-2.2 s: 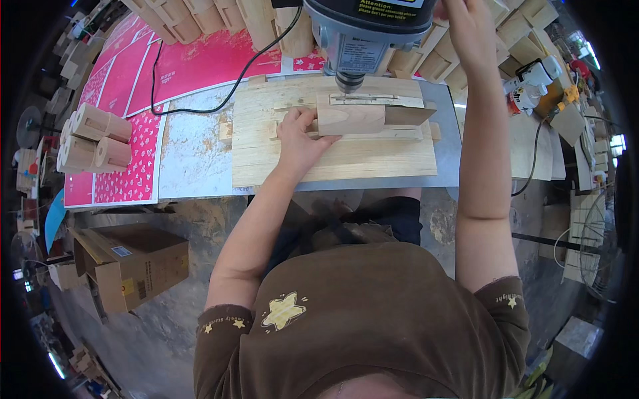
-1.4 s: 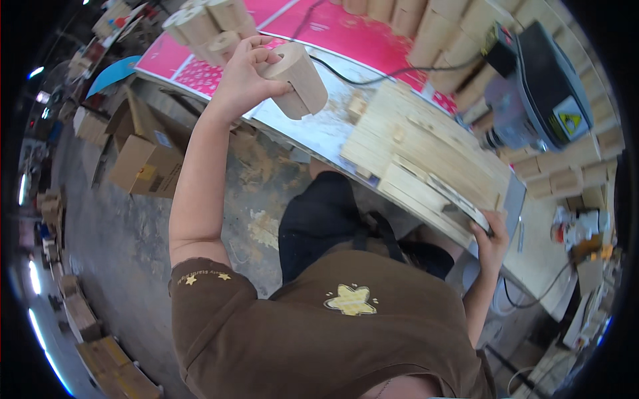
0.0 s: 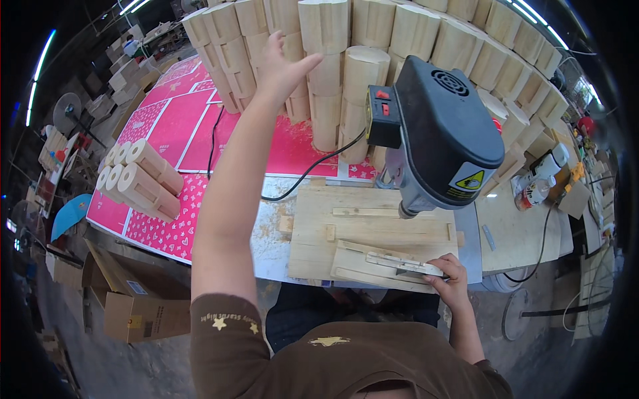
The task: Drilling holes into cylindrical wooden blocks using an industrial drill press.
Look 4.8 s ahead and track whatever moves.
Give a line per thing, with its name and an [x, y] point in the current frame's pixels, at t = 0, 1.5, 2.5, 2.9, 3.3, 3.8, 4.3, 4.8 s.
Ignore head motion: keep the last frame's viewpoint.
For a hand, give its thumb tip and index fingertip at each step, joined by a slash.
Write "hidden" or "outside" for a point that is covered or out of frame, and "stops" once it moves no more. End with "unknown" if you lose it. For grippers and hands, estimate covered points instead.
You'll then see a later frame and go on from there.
cylindrical wooden block: [324, 26] [345, 256] [386, 251] [384, 224] [376, 223] [374, 222] [383, 223] [397, 225]
wooden jig with metal guide: [394, 267] [405, 251] [420, 247] [419, 226] [415, 225] [415, 223] [423, 227] [433, 225]
drill press feed lever: hidden hidden hidden hidden hidden [469, 188] [460, 201] [485, 150]
left hand: [318, 59]/[277, 35] [328, 261]/[329, 232] [378, 281]/[358, 244] [369, 255]/[354, 222] [356, 249]/[349, 223] [356, 245]/[347, 221] [363, 247]/[355, 222] [375, 245]/[369, 222]
right hand: [425, 278]/[429, 266] [432, 243]/[431, 230] [429, 246]/[430, 232] [426, 225]/[430, 209] [462, 188]/[468, 167] [489, 186]/[482, 191] [455, 228]/[450, 223] [495, 122]/[485, 126]

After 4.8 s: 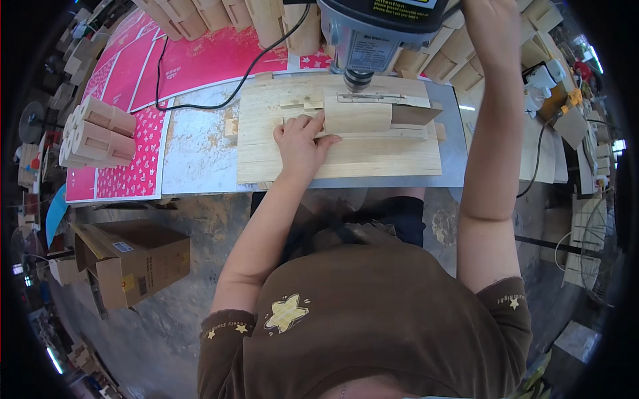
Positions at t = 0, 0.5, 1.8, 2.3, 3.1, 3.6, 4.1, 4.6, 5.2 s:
cylindrical wooden block: [357, 113] [357, 115] [256, 148] [304, 156] [333, 111] [335, 110] [336, 110] [359, 111] [358, 110]
wooden jig with metal guide: [404, 114] [396, 116] [371, 137] [372, 151] [377, 114] [383, 113] [383, 114] [404, 114] [399, 114]
drill press feed lever: [452, 10] [420, 71] hidden hidden hidden [455, 16] [425, 71] stops
left hand: [336, 139]/[326, 113] [336, 141]/[323, 116] [241, 156]/[235, 152] [282, 138]/[280, 157] [319, 143]/[301, 110] [319, 144]/[302, 112] [321, 143]/[304, 111] [341, 141]/[326, 110] [342, 141]/[326, 108]
right hand: outside [408, 106]/[407, 104] [406, 132]/[411, 116] [393, 145]/[397, 129] [390, 103]/[396, 83] outside [406, 104]/[408, 101] outside [411, 101]/[410, 99]

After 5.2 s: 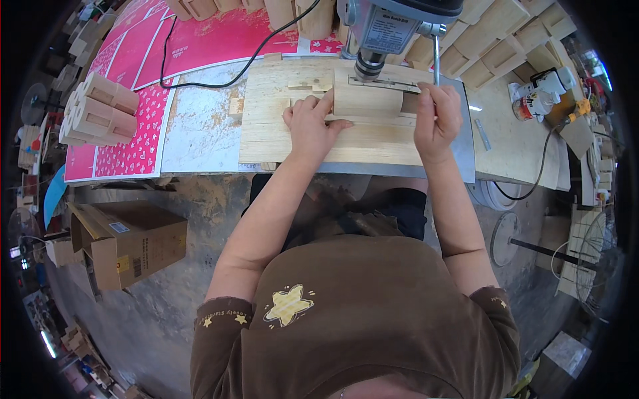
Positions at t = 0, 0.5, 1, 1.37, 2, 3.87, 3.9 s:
cylindrical wooden block: [367, 96] [367, 96] [308, 114] [273, 130] [331, 128] [347, 97] [351, 96]
wooden jig with metal guide: [409, 103] [416, 104] [382, 117] [372, 130] [381, 130] [396, 102] [400, 101]
drill press feed lever: [436, 60] [460, 18] hidden hidden hidden [472, 24] [474, 9]
left hand: [349, 125]/[335, 91] [349, 120]/[339, 96] [288, 138]/[278, 122] [250, 125]/[245, 134] [307, 116]/[304, 130] [326, 127]/[314, 96] [330, 127]/[319, 95]
right hand: [425, 88]/[423, 86] outside [416, 113]/[418, 99] [413, 125]/[419, 108] [402, 126]/[409, 107] [483, 19]/[472, 22] outside

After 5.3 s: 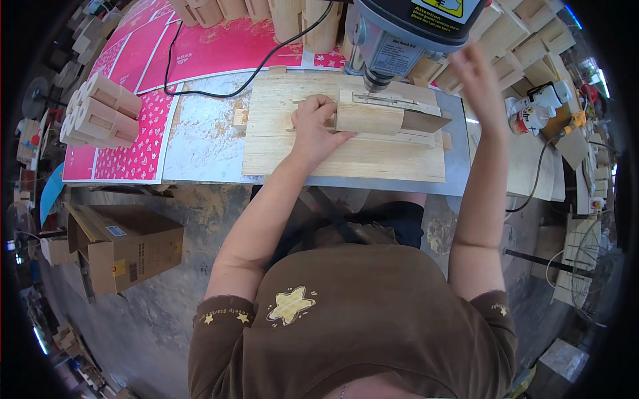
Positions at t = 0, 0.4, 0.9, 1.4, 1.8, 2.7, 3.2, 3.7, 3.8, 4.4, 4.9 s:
cylindrical wooden block: [369, 113] [270, 116] [76, 107] [54, 93] [64, 88] stops
cylindrical wooden block: hidden hidden outside outside outside outside outside [288, 124] [300, 136] [309, 147] [355, 126]
wooden jig with metal guide: [414, 120] [378, 144] [370, 160] [373, 168] [380, 176] [364, 172] [359, 169] [375, 146] [371, 146] [374, 149] [398, 133]
left hand: [354, 136]/[343, 109] [248, 135]/[237, 109] [78, 118]/[65, 108] [60, 87]/[45, 93] [63, 86]/[53, 88] outside outside [267, 146]/[283, 100] [275, 156]/[294, 112] [290, 169]/[311, 124] [340, 161]/[319, 123]
right hand: [456, 58]/[458, 42] [422, 154]/[424, 139] [419, 166]/[422, 151] [421, 174]/[427, 161] [424, 183]/[433, 169] [411, 185]/[417, 170] [403, 180]/[408, 169] [416, 146]/[422, 129] [416, 145]/[421, 129] [416, 147]/[420, 131] [415, 136]/[423, 118]

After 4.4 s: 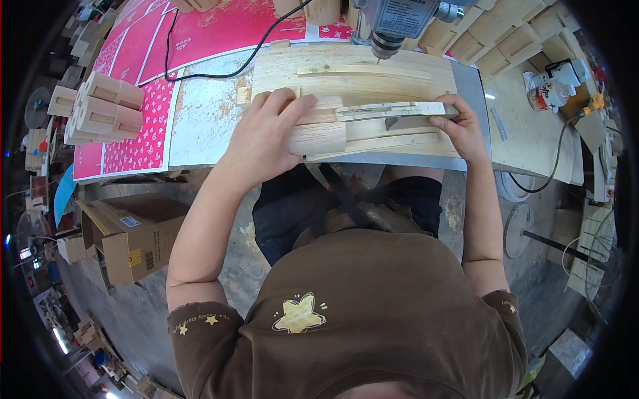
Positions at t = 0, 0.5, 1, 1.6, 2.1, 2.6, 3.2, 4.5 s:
cylindrical wooden block: [312, 126] [361, 100] [354, 85] [353, 86] [353, 86] [380, 84] [381, 86] [266, 141]
wooden jig with metal guide: [384, 124] [408, 105] [405, 89] [406, 90] [405, 90] [429, 91] [429, 92] [392, 123]
drill press feed lever: hidden hidden hidden [482, 28] [454, 47] [457, 47] [459, 47] hidden
left hand: [295, 150]/[313, 101] [348, 138]/[322, 100] [335, 118]/[319, 86] [332, 118]/[320, 87] [334, 116]/[322, 84] [358, 114]/[347, 80] [360, 115]/[348, 80] [254, 161]/[239, 150]
right hand: [429, 120]/[432, 103] [427, 108]/[435, 89] [442, 70]/[445, 57] [514, 32]/[492, 26] [450, 83]/[444, 75] unknown

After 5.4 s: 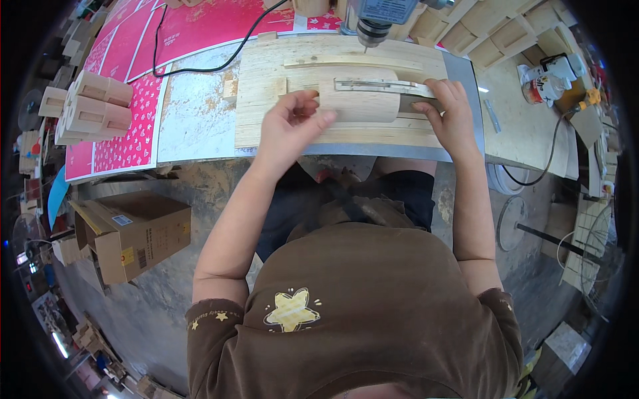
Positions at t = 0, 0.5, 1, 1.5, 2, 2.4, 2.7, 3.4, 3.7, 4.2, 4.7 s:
cylindrical wooden block: [359, 96] [344, 73] [343, 73] [345, 75] [374, 75] [370, 76] [372, 75] [370, 74] [262, 96] [310, 110] [365, 76]
wooden jig with metal guide: [407, 103] [394, 80] [397, 79] [397, 81] [425, 84] [420, 84] [420, 82] [418, 83] [384, 91] [382, 109] [412, 85]
left hand: [328, 110]/[320, 101] [325, 105]/[310, 73] [323, 106]/[309, 76] [324, 107]/[312, 76] [350, 104]/[337, 73] [348, 106]/[335, 75] [350, 105]/[336, 74] [347, 101]/[336, 83] [246, 115]/[237, 114] [284, 88]/[283, 106] [344, 125]/[328, 81]
right hand: [418, 104]/[426, 83] [414, 67]/[421, 45] unknown

